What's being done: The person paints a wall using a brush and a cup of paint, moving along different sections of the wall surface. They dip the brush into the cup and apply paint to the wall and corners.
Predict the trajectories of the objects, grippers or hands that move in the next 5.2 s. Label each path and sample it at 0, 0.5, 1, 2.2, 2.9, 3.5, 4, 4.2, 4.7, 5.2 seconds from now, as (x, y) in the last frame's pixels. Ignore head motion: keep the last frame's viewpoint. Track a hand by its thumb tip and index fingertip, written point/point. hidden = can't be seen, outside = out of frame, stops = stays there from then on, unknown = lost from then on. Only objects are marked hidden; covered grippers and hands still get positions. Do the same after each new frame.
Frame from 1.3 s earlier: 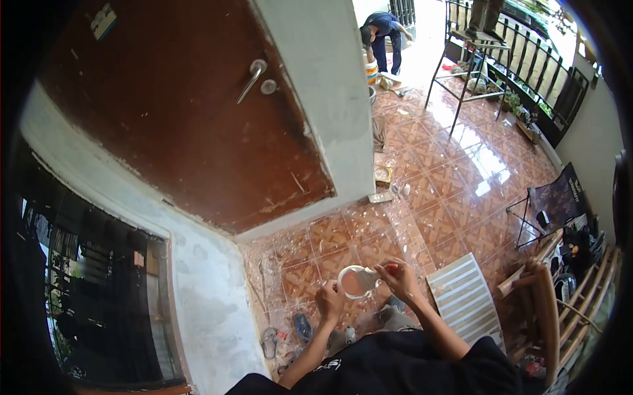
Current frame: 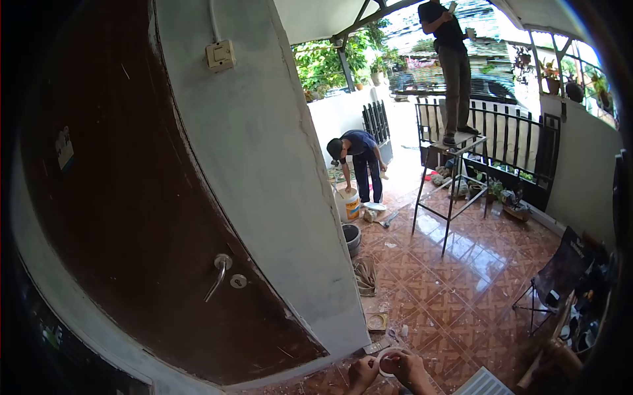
small white-rimmed paint cup: (391, 362) (375, 345) (364, 343) (357, 359) (361, 360) (365, 364) stops
wide paintbrush: (393, 362) (392, 338) (380, 348) (361, 316) (358, 320) (358, 324) (361, 330) (367, 329) (355, 312) (359, 311)
left hand: (378, 359)/(376, 359) (361, 348)/(360, 350) (352, 345)/(350, 346) (348, 361)/(348, 362) (354, 362)/(353, 362) (358, 367)/(358, 367) stops
right hand: (386, 362)/(390, 356) (400, 331)/(402, 331) (394, 347)/(396, 347) (363, 326)/(363, 327) (360, 328)/(361, 330) (360, 332)/(362, 333) (364, 336)/(366, 337) (372, 337)/(374, 335) (359, 324)/(359, 318) (363, 320)/(365, 318)

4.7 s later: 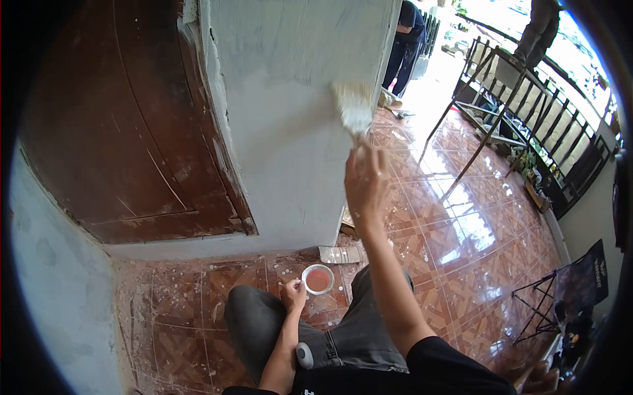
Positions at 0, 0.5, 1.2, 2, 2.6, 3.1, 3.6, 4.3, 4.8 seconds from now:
small white-rimmed paint cup: (318, 281) (318, 281) (320, 278) (316, 271) (321, 270) (321, 265) (322, 268) (326, 271) (320, 270)
wide paintbrush: (356, 116) (377, 95) (354, 99) (325, 261) (330, 264) hidden hidden hidden (329, 270)
right hand: (353, 154)/(362, 137) (378, 132)/(386, 125) (359, 144)/(365, 136) (331, 269)/(332, 268) (328, 273)/(334, 272) (316, 271)/(318, 267) (316, 272)/(319, 263) (318, 273)/(324, 266) (331, 277)/(335, 273)

